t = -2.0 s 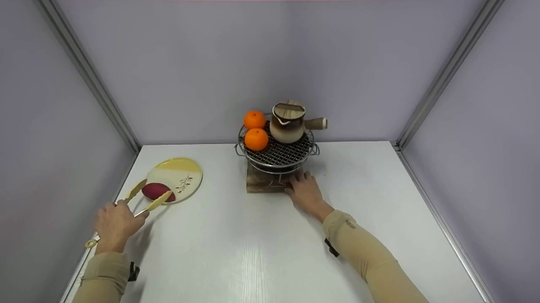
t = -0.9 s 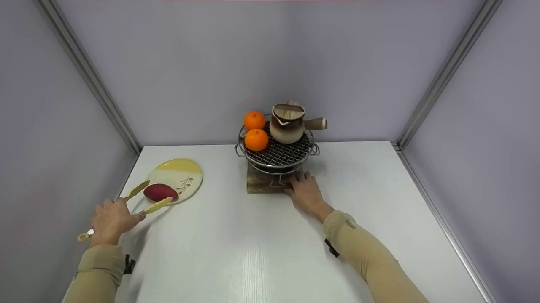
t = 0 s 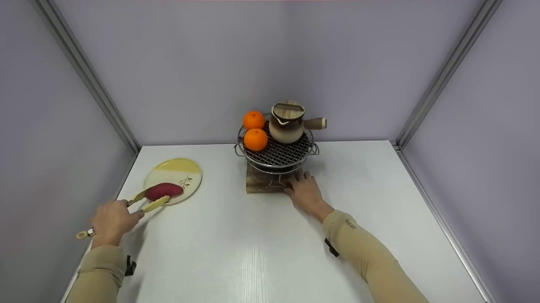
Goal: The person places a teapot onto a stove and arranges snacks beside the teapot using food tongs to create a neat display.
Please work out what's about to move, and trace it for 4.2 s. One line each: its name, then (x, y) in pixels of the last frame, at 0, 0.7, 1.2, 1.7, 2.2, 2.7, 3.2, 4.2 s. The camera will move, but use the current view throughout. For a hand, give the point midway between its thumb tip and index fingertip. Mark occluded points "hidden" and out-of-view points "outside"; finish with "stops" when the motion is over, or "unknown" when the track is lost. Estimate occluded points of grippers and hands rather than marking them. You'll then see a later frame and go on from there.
yellow-tipped metal food tongs: (137, 207) (137, 207) (142, 204) (150, 202) (163, 198) (174, 192) (184, 187) (198, 179)
purple-red sweet potato: (165, 191) (165, 189) (169, 185) (177, 182) (191, 177) (203, 170) (214, 163) (229, 157)
left hand: (132, 212) (134, 211) (141, 208) (148, 206) (162, 200) (172, 192) (184, 188) (198, 182)

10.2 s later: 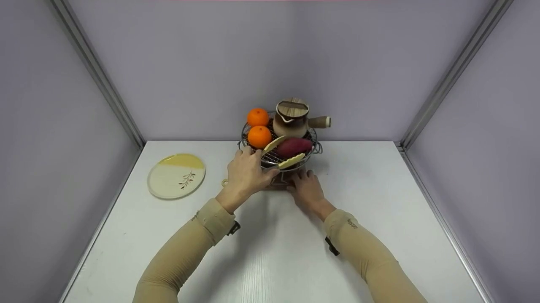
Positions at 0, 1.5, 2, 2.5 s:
yellow-tipped metal food tongs: (270, 161) (265, 161) (251, 163) (240, 165)
left hand: (268, 163) (262, 161) (251, 162) (241, 163)

